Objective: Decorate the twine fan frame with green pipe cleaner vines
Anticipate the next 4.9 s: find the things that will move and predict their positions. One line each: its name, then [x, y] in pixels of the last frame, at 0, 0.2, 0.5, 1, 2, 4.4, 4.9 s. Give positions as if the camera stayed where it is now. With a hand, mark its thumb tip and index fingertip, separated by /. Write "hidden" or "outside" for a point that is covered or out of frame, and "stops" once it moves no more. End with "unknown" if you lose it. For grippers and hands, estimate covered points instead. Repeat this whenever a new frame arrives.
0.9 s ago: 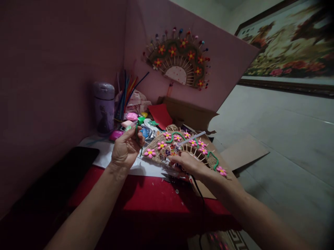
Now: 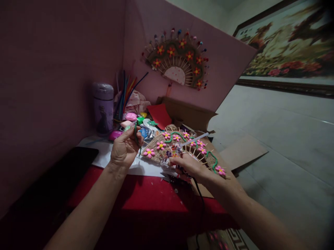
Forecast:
patterned hot glue gun: [174, 152] [175, 151] [178, 149] [204, 152] [217, 163] [224, 160] [217, 160]
right hand: [169, 159]/[174, 166] [169, 157]/[174, 165] [171, 154]/[177, 163] [202, 155]/[201, 163] [218, 171]/[213, 164] [228, 166]/[224, 157] [224, 164]/[218, 156]

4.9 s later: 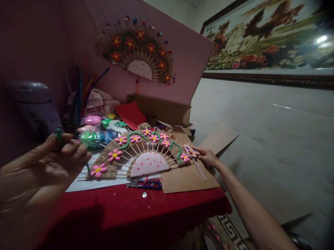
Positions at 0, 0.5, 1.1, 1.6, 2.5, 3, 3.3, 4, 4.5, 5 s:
green pipe cleaner: hidden hidden [114, 161] [102, 159] [98, 142] [96, 149] [97, 150] [99, 149] [103, 149] [105, 149]
right hand: [197, 156]/[191, 149] [189, 154]/[186, 147] [133, 151]/[130, 144] [100, 153]/[110, 148] [101, 138]/[100, 135] [104, 139]/[104, 140] [104, 138]/[103, 139] [110, 139]/[111, 140] [111, 146]/[114, 146] [114, 145]/[115, 144]

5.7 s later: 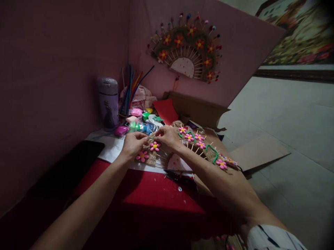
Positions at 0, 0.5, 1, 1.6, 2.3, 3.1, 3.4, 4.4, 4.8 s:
right hand: [155, 137]/[155, 136] [161, 134]/[156, 134] [162, 142]/[158, 141] [160, 142]/[155, 139] [158, 141]/[156, 140] [159, 138]/[157, 139] [158, 140]/[155, 140] [161, 137]/[158, 139] [162, 141]/[157, 141]

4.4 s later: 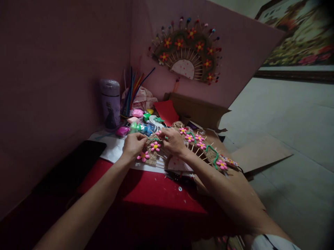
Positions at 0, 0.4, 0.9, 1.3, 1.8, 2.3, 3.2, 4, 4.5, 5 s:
left hand: [147, 139]/[147, 140] [147, 139]/[148, 140] [148, 139]/[148, 140] [147, 139]/[148, 140] [146, 139]/[147, 140] [146, 138]/[147, 140] [150, 141]/[148, 143] [148, 144]/[148, 146] [148, 144]/[149, 143] [146, 144]/[147, 142]
right hand: [162, 137]/[159, 139] [163, 142]/[157, 141] [159, 142]/[156, 140] [160, 140]/[156, 140] [158, 139]/[157, 140] [158, 140]/[156, 139] [155, 143]/[150, 141] [156, 141]/[153, 140] [153, 145]/[149, 143] [153, 144]/[149, 143]

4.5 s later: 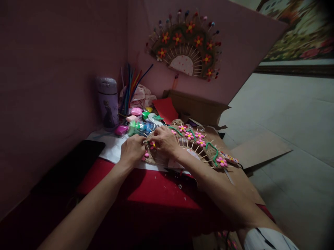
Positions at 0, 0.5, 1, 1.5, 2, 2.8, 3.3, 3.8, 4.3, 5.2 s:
green pipe cleaner: [147, 141] [146, 142] [146, 142] [146, 143] [143, 147] [146, 143] [147, 147] stops
left hand: [147, 143]/[148, 142] [145, 143]/[145, 140] [146, 143]/[147, 140] [147, 143]/[147, 141] [144, 130]/[144, 140] [145, 131]/[144, 139] [143, 135]/[144, 140] [140, 146]/[148, 143] [139, 146]/[147, 144] [145, 146]/[149, 145]
right hand: [152, 143]/[148, 142] [152, 143]/[148, 141] [149, 141]/[149, 142] [150, 139]/[147, 140] [149, 147]/[147, 147] [141, 154]/[145, 155] [152, 156]/[153, 157] [156, 154]/[153, 153] [160, 157]/[154, 153] [159, 157]/[155, 155]

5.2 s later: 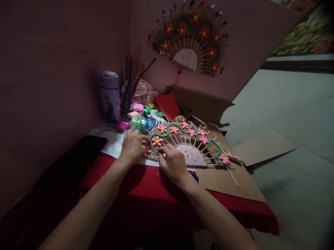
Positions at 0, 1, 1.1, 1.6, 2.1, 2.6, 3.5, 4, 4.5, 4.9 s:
left hand: [147, 142]/[150, 141] [144, 143]/[152, 142] [144, 143]/[153, 141] [148, 144]/[153, 142] [153, 147]/[156, 149] [151, 149]/[157, 150] [152, 144]/[157, 140] [152, 146]/[155, 144] [153, 146]/[155, 148] [153, 147]/[156, 147]
right hand: [161, 153]/[157, 151] [158, 155]/[157, 155] [159, 156]/[157, 154] [162, 155]/[159, 154] [163, 152]/[158, 152] [160, 150]/[157, 146] stops

